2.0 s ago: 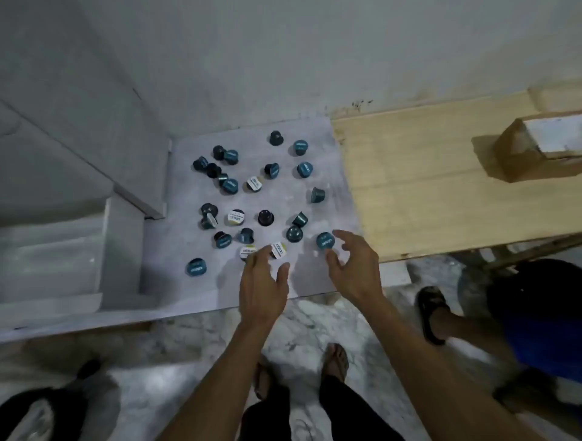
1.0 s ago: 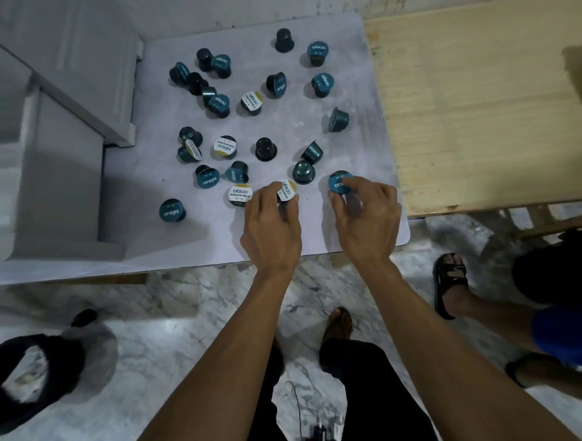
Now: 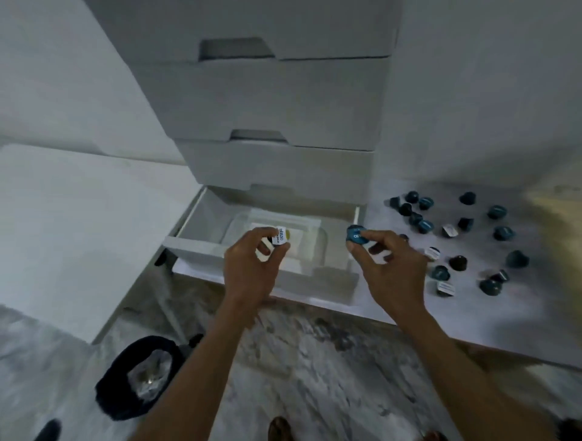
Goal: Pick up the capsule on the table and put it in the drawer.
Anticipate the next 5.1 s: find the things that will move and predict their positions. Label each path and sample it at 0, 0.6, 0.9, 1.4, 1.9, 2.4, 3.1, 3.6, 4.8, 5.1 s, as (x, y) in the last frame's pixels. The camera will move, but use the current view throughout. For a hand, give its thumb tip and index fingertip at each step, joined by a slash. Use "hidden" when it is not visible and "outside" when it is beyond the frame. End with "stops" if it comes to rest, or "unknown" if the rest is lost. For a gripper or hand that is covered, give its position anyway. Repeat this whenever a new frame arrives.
white-lidded coffee capsule: (280, 236) (224, 217) (230, 235) (235, 250) (230, 254) stops
teal-lidded coffee capsule: (356, 235) (267, 218) (255, 239) (246, 249) (246, 257) (240, 258) stops
left hand: (286, 242)/(277, 233) (227, 224)/(224, 217) (228, 238)/(230, 233) (230, 253)/(232, 247) (226, 251)/(227, 249) (228, 249)/(228, 244) (252, 218)/(258, 206) (405, 238)/(403, 225) (401, 290)/(389, 280) (399, 290)/(390, 281)
right hand: (353, 244)/(361, 235) (264, 227)/(269, 219) (256, 244)/(255, 238) (247, 256)/(247, 249) (248, 260)/(247, 255) (245, 256)/(243, 252) (261, 220)/(280, 210) (449, 260)/(455, 253) (441, 297)/(449, 285) (440, 294)/(447, 284)

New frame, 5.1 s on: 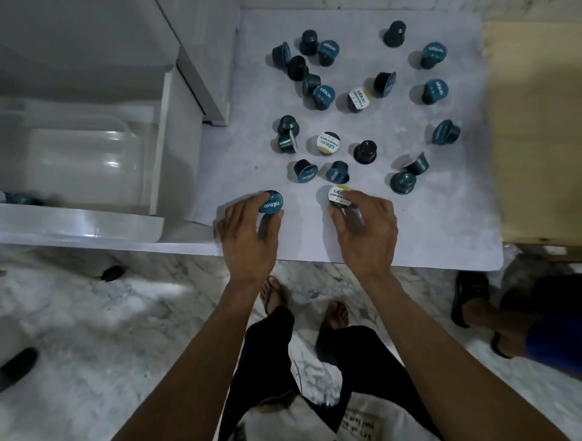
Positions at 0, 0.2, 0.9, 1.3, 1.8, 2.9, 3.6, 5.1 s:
teal-lidded coffee capsule: (270, 202) (271, 203) (199, 145) outside outside (27, 186) (19, 200) (40, 198)
white-lidded coffee capsule: (339, 196) (339, 196) (327, 140) (55, 97) (54, 163) (64, 188) (45, 203) (64, 200)
left hand: (279, 210)/(268, 197) (278, 211)/(268, 198) (214, 167)/(186, 134) outside outside/(3, 155) (33, 184)/(32, 177) (29, 196)/(44, 182) (346, 179)/(342, 158)
right hand: (336, 206)/(345, 191) (336, 208)/(346, 197) (327, 161)/(345, 139) (56, 120)/(49, 88) (43, 172)/(53, 160) (63, 194)/(66, 183) (47, 201)/(51, 190) (435, 182)/(441, 160)

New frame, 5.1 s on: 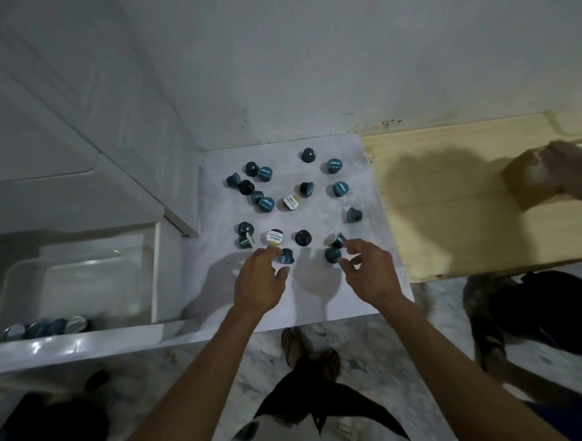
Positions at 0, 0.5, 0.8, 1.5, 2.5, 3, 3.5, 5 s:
teal-lidded coffee capsule: (286, 256) (295, 259) (299, 259) (298, 259) (291, 272) (105, 295) outside (88, 294)
teal-lidded coffee capsule: (333, 255) (329, 258) (327, 263) (316, 255) (318, 260) (174, 259) (62, 298) (98, 301)
left hand: (286, 268)/(282, 253) (294, 258)/(294, 255) (295, 254)/(294, 253) (307, 265)/(297, 252) (298, 278)/(287, 270) (116, 307)/(95, 296) outside (91, 296)/(96, 282)
right hand: (342, 260)/(344, 244) (332, 262)/(331, 255) (331, 264)/(332, 256) (330, 267)/(330, 261) (319, 271)/(323, 260) (174, 275)/(180, 256) (63, 311)/(69, 300) (101, 302)/(102, 289)

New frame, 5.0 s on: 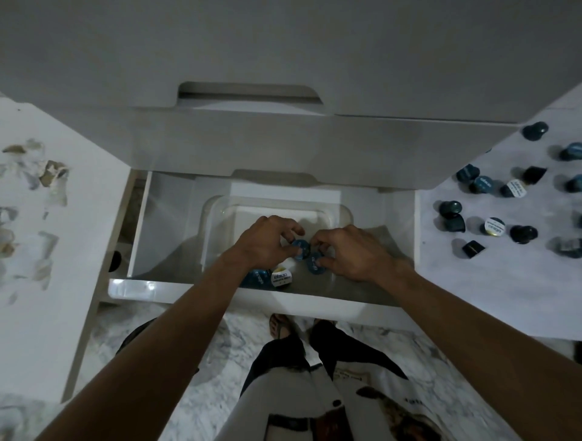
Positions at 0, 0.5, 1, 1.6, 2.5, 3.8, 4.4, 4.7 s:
teal-lidded coffee capsule: (299, 249) (298, 271) (298, 277) stops
teal-lidded coffee capsule: (317, 261) (320, 273) (318, 282) stops
teal-lidded coffee capsule: (523, 234) (523, 234) (523, 234) (523, 234) (523, 234) (536, 230) (540, 233) (542, 232)
white-lidded coffee capsule: (570, 247) (570, 247) (570, 247) (570, 247) hidden (579, 246) (581, 241) (579, 239)
left hand: (301, 252)/(302, 236) (304, 266)/(303, 258) (305, 273)/(306, 262) (295, 253)/(294, 238) (574, 237)/(561, 209) (554, 238)/(554, 223) (559, 241)/(549, 229) (561, 242)/(551, 229)
right hand: (317, 261)/(312, 247) (319, 269)/(316, 263) (321, 271)/(320, 268) (321, 250)/(320, 231) outside outside/(581, 242) outside outside

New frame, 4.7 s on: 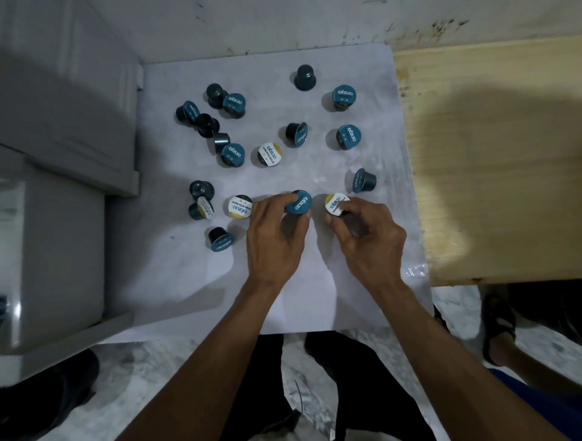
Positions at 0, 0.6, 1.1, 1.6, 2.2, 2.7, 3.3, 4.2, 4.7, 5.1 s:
teal-lidded coffee capsule: (299, 202) (17, 218) outside outside outside outside outside stops
white-lidded coffee capsule: (337, 205) (169, 191) outside outside outside outside outside outside stops
left hand: (306, 213)/(295, 199) (31, 241)/outside outside outside outside outside outside outside (93, 258)/(89, 235) (218, 255)/(209, 236)
right hand: (333, 217)/(346, 202) (129, 227)/(141, 191) outside outside outside outside outside outside (189, 255)/(217, 217) (258, 229)/(259, 203)

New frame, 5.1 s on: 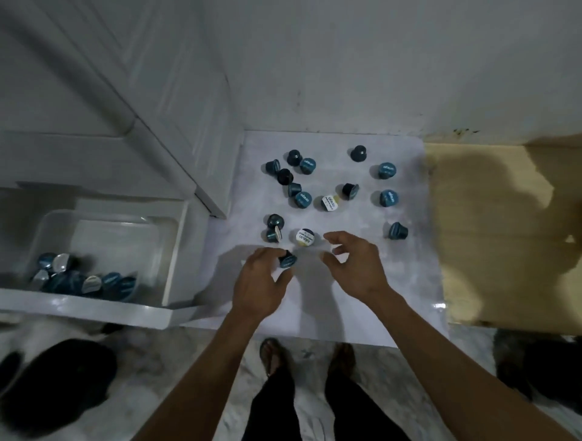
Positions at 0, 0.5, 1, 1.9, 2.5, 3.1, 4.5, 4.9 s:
teal-lidded coffee capsule: (287, 260) (292, 258) (287, 258) (107, 258) outside (64, 248) (60, 264) (59, 262)
white-lidded coffee capsule: (305, 237) (304, 239) (305, 242) (178, 238) (44, 259) (88, 253) (80, 264) (77, 264)
left hand: (291, 270)/(285, 255) (284, 251)/(285, 251) (291, 264)/(284, 251) (126, 267)/(105, 250) outside (72, 255)/(75, 244) (77, 257)/(82, 250) (66, 244)/(71, 229)
right hand: (324, 255)/(326, 237) (305, 250)/(304, 236) (304, 252)/(310, 240) (180, 251)/(188, 231) (54, 272)/(56, 257) (94, 259)/(96, 252) (93, 265)/(92, 258) (89, 246)/(93, 231)

